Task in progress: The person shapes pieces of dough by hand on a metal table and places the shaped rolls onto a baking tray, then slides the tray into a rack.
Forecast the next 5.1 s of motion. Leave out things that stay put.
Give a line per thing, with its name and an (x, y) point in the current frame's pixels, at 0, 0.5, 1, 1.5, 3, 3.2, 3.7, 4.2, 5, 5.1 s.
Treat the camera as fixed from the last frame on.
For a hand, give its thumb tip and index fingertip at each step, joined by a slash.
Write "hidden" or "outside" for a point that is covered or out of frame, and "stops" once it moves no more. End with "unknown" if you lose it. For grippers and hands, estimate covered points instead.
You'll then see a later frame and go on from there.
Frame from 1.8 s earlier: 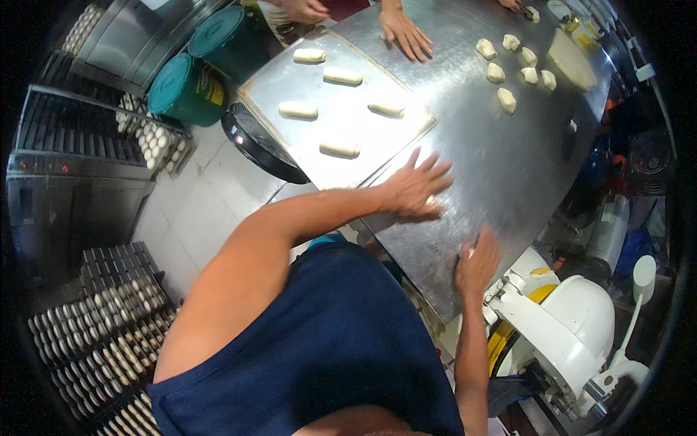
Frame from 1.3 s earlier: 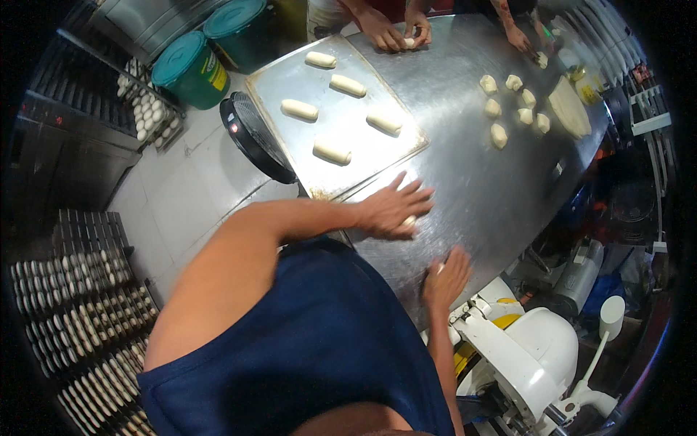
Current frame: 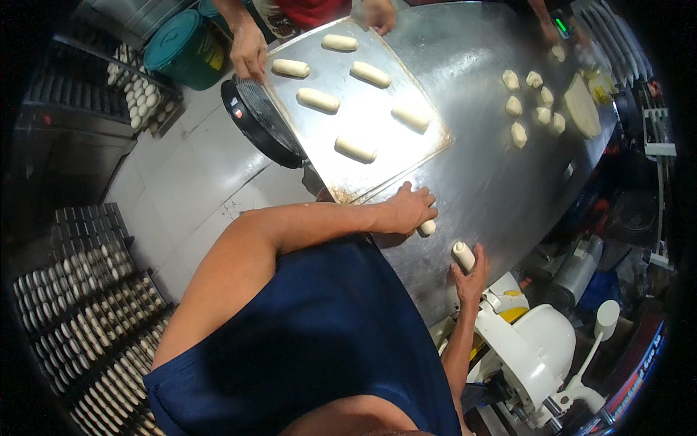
pale dough piece: (427, 226) (427, 224) (421, 206) (358, 164) stops
pale dough piece: (464, 256) (464, 254) (466, 243) (407, 126) (412, 130) stops
pale dough piece: (514, 106) (514, 106) (514, 106) (514, 106) (509, 152) (451, 197) (467, 198) (457, 195) (419, 199) (419, 198)
pale dough piece: (518, 134) (518, 134) (518, 134) (518, 134) (500, 195) (471, 263) (467, 258) (463, 253) (451, 277) (455, 280)
left hand: (411, 230)/(428, 218) (416, 221)/(425, 214) (406, 210)/(417, 196) (347, 168)/(359, 152) (495, 153)/(499, 146) (435, 199)/(438, 190) (475, 193)/(482, 157) (453, 194)/(466, 165) (459, 214)/(472, 193) (451, 215)/(465, 195)
right hand: (454, 266)/(476, 245) (455, 265)/(471, 246) (461, 251)/(471, 237) (410, 136)/(416, 118) (492, 203)/(503, 193) (458, 270)/(475, 259) (473, 234)/(495, 236) (455, 255)/(478, 240) (465, 229)/(484, 226) (463, 233)/(483, 229)

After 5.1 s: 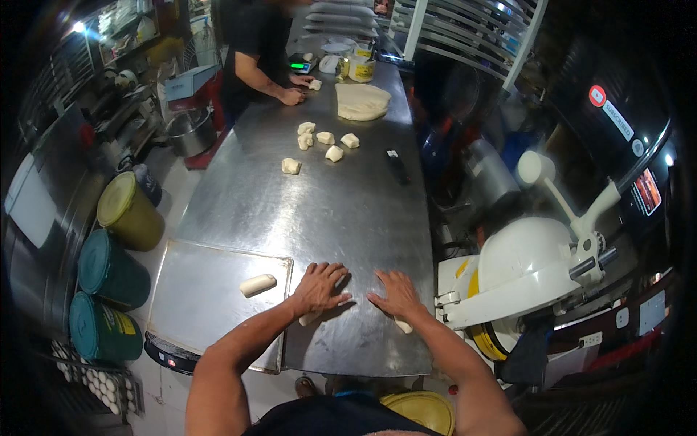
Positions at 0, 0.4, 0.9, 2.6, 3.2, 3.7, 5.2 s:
pale dough piece: (308, 318) hidden hidden (325, 306) (325, 314) (328, 308) hidden
pale dough piece: (404, 325) hidden hidden (386, 319) (390, 325) (391, 320) hidden
left hand: (346, 299)/(340, 275) (347, 312)/(343, 285) (346, 316)/(339, 283) (338, 313)/(325, 296) (341, 327)/(329, 299) (344, 318)/(327, 300) (347, 293)/(339, 267)
right hand: (370, 296)/(380, 274) (374, 305)/(383, 283) (376, 310)/(388, 286) (378, 311)/(392, 304) (382, 319)/(395, 317) (381, 313)/(395, 310) (379, 286)/(399, 259)

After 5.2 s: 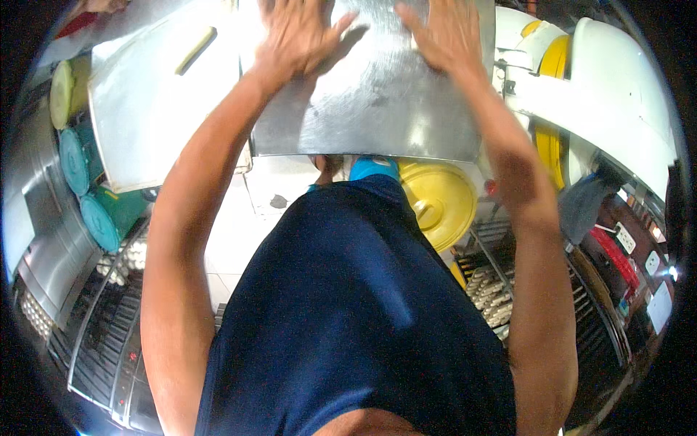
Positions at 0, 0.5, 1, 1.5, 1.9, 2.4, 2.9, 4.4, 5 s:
pale dough piece: hidden (345, 43) (302, 66) (207, 106) (202, 126) (158, 127) stops
pale dough piece: hidden (424, 55) (353, 19) (132, 83) (135, 75) stops
pale dough piece: hidden hidden hidden hidden hidden hidden hidden (406, 61) (443, 71)
left hand: (346, 19)/outside (358, 43)/outside (255, 108)/(245, 75) (167, 143)/(156, 125) (168, 151)/(153, 129) unknown
right hand: (403, 12)/outside (405, 59)/(426, 10) (382, 30)/(361, 4) (159, 68)/(143, 62) (161, 69)/(148, 61) outside outside (378, 68)/(415, 29) (426, 78)/(441, 44)

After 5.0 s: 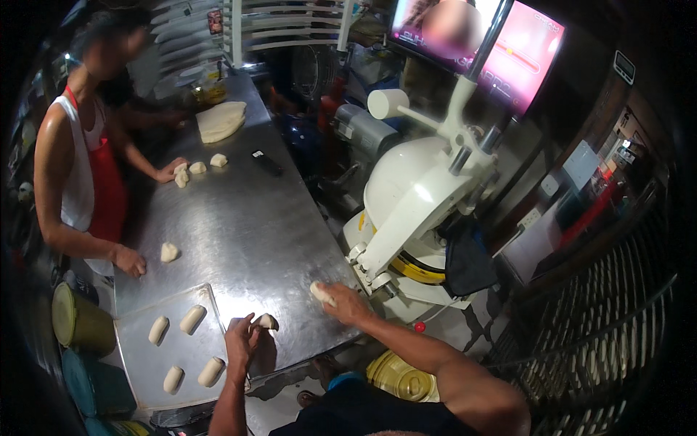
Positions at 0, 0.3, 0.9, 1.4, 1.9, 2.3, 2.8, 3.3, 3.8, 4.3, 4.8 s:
pale dough piece: (321, 293) (337, 314) (335, 318) (340, 320) (341, 316) (312, 305) (314, 304) (315, 302) (315, 303) (319, 306) (323, 308)
left hand: (255, 331)/(251, 318) (278, 325)/(271, 305) (275, 296)/(267, 289) (286, 311)/(276, 293) (280, 301)/(275, 290) (281, 302)/(270, 288) (272, 299)/(261, 291) (282, 301)/(269, 296) (284, 300)/(271, 294) (286, 301)/(276, 296) (290, 304)/(278, 301)
right hand: (322, 303)/(319, 280) (300, 291)/(302, 265) (291, 297)/(291, 275) (297, 309)/(296, 283) (312, 299)/(317, 289) (302, 304)/(302, 287) (299, 298)/(308, 292) (306, 301)/(317, 296) (302, 303)/(317, 297) (307, 309)/(321, 302) (313, 318)/(325, 309)

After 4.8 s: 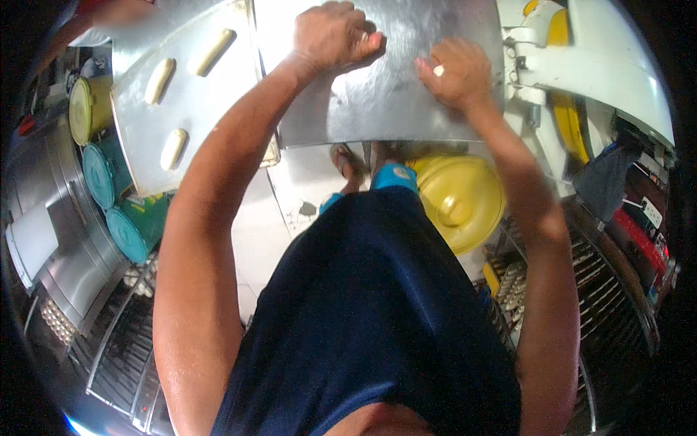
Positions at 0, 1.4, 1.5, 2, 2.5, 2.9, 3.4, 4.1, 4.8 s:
pale dough piece: hidden (365, 104) (365, 86) (358, 69) (368, 30) (371, 84) (368, 79) (154, 153) (162, 159)
pale dough piece: (439, 71) (463, 130) (452, 107) (450, 94) (472, 69) (452, 100) (452, 89) (137, 109) (136, 113)
left hand: (382, 40)/(362, 30) (380, 144)/(361, 91) (380, 98)/(362, 51) (371, 68)/(350, 34) (372, 16)/outside (380, 106)/(358, 60) (356, 94)/(355, 74) (156, 159)/(146, 149) (239, 165)/(238, 165)
right hand: (412, 76)/(434, 72) (429, 169)/(456, 118) (416, 114)/(442, 65) (419, 94)/(430, 65) (386, 26)/outside (403, 118)/(420, 71) (464, 103)/(448, 74) (142, 104)/(133, 103) (198, 25)/(206, 14)

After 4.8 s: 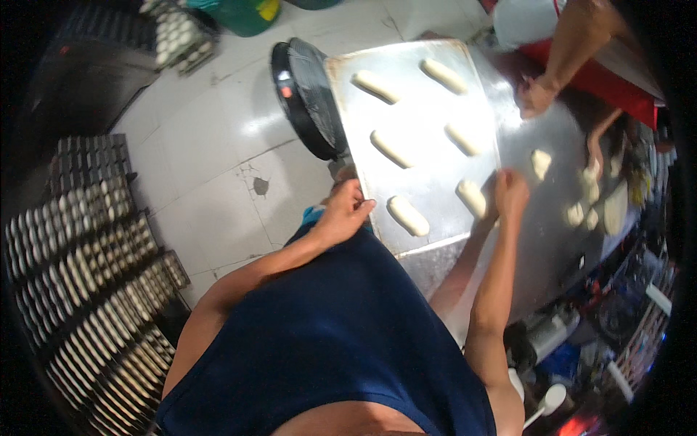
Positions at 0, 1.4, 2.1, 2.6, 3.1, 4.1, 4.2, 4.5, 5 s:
pale dough piece: (408, 215) (172, 331) (213, 365) (221, 359) (228, 354) (220, 344) (218, 344) (215, 354) (210, 354)
pale dough piece: (473, 198) (155, 314) (181, 343) (196, 345) (207, 346) (203, 343) (201, 344) (204, 354) (197, 353)
pale dough piece: (392, 147) (135, 308) (207, 372) (222, 362) (233, 362) (231, 352) (229, 352) (226, 360) (220, 359)
pale dough piece: (464, 137) (118, 294) (178, 355) (198, 352) (212, 355) (212, 352) (210, 352) (210, 360) (205, 360)
pale dough piece: (377, 86) (105, 296) (202, 376) (221, 364) (235, 369) (240, 362) (238, 362) (235, 368) (228, 367)
pale dough piece: (444, 75) (91, 279) (178, 360) (201, 355) (217, 362) (222, 359) (220, 360) (219, 366) (214, 366)
metal baking tray: (423, 147) (132, 289) (198, 353) (212, 348) (225, 351) (225, 346) (222, 346) (221, 354) (214, 354)
left hand: (373, 201)/(367, 192) (156, 328)/(168, 316) (227, 374)/(232, 366) (236, 361)/(238, 355) (243, 358)/(244, 352) (235, 353)/(233, 347) (234, 352)/(232, 346) (231, 351)/(230, 346) (219, 350)/(222, 346)
right hand: (501, 171)/(505, 173) (148, 261)/(152, 236) (168, 329)/(172, 319) (189, 334)/(188, 325) (202, 337)/(202, 335) (202, 330)/(200, 330) (200, 331)/(198, 332) (203, 350)/(199, 346) (189, 334)/(188, 328)

